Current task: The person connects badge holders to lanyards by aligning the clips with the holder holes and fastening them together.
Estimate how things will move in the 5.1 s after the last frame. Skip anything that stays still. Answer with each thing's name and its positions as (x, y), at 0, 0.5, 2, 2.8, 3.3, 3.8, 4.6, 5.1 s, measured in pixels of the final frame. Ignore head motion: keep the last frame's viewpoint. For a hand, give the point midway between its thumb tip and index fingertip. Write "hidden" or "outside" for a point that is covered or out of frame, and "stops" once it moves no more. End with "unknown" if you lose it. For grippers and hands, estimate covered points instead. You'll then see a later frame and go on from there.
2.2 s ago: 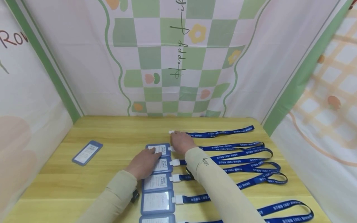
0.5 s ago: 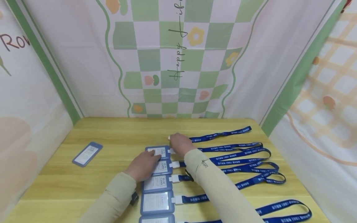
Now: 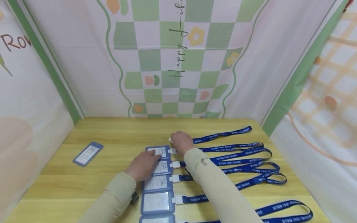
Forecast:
blue badge holder: (88, 154) (88, 154) (89, 152) (100, 151) (105, 150) (110, 149) (116, 149) (120, 148)
left hand: (167, 158) (160, 156) (97, 158) (107, 156) (112, 157) (118, 156) (124, 156) (128, 156)

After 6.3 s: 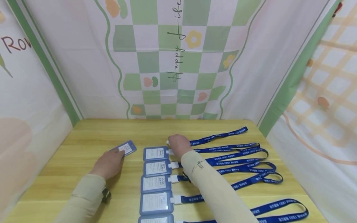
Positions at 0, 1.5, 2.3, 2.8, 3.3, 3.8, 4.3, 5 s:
blue badge holder: (123, 150) (132, 146) (138, 143) (141, 143) (143, 143) (143, 143) (143, 144) (148, 143)
left hand: (132, 157) (139, 151) (145, 149) (147, 149) (149, 149) (148, 149) (148, 149) (153, 149)

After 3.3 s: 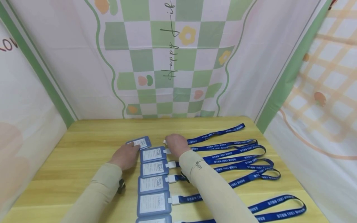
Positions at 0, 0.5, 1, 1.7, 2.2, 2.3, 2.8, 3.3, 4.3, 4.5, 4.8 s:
blue badge holder: (139, 144) (139, 144) (139, 144) (144, 143) (147, 143) (147, 143) (148, 143) (151, 143) stops
left hand: (145, 149) (145, 150) (145, 150) (150, 149) (153, 149) (153, 149) (155, 148) (158, 149) stops

